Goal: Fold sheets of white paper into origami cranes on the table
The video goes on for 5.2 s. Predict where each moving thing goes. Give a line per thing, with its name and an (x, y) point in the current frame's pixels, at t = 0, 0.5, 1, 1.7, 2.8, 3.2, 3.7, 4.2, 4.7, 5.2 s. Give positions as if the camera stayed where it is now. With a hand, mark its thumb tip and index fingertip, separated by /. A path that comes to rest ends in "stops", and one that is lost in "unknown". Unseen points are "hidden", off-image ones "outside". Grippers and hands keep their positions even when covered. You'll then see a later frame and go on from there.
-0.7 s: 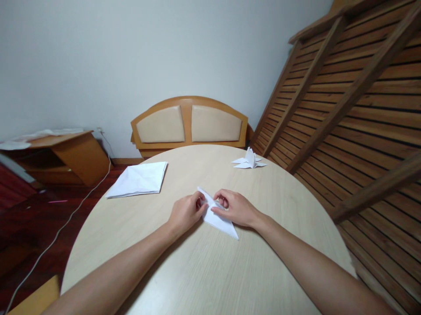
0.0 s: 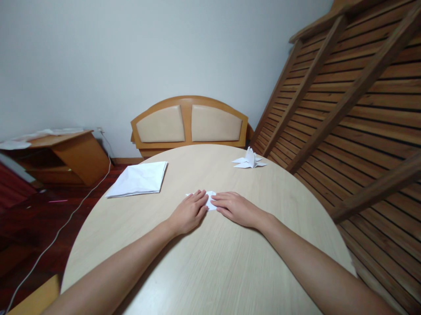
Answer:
left hand: (207, 207)/(211, 197) (203, 206)/(205, 193) (206, 208)/(210, 204) (201, 204)/(207, 202) (204, 209)/(208, 199) (210, 216)/(214, 200) (212, 224)/(216, 214) (211, 224)/(217, 214) (211, 225)/(218, 211) (211, 221)/(214, 205)
right hand: (217, 209)/(208, 205) (221, 204)/(212, 203) (216, 207)/(213, 204) (219, 201)/(216, 203) (211, 226)/(207, 198) (215, 225)/(209, 198) (219, 202)/(215, 196) (219, 203)/(213, 194) (220, 201)/(211, 198) (214, 216)/(207, 198)

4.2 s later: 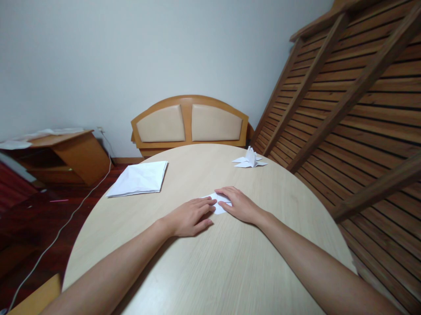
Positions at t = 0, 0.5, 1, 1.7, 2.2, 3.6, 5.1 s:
left hand: (211, 224)/(217, 213) (211, 224)/(218, 210) (211, 220)/(215, 204) (207, 212)/(211, 208) (205, 208)/(209, 209) (200, 202)/(206, 200) (205, 202)/(208, 202)
right hand: (219, 202)/(213, 193) (220, 200)/(212, 197) (214, 215)/(208, 197) (219, 208)/(212, 204) (221, 209)/(212, 204) (220, 213)/(210, 199) (219, 206)/(214, 201)

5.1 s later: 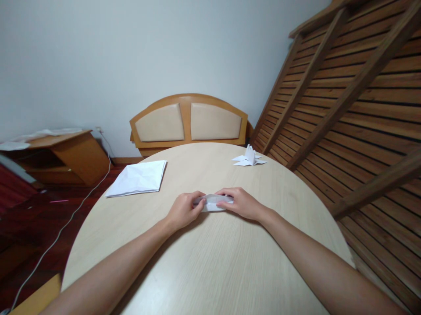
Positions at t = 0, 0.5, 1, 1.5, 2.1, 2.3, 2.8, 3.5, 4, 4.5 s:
left hand: (204, 201)/(207, 201) (205, 198)/(203, 206) (208, 206)/(213, 204) (211, 214)/(215, 208) (204, 204)/(209, 202) (202, 205)/(211, 206) (205, 207)/(212, 207) (203, 204)/(210, 202) stops
right hand: (218, 204)/(213, 199) (216, 199)/(216, 205) (219, 196)/(221, 200) (218, 198)/(213, 196) (216, 203)/(214, 204) (217, 203)/(210, 197) (216, 203)/(208, 194) (213, 219)/(204, 199) (216, 206)/(212, 203) (217, 201)/(211, 200)

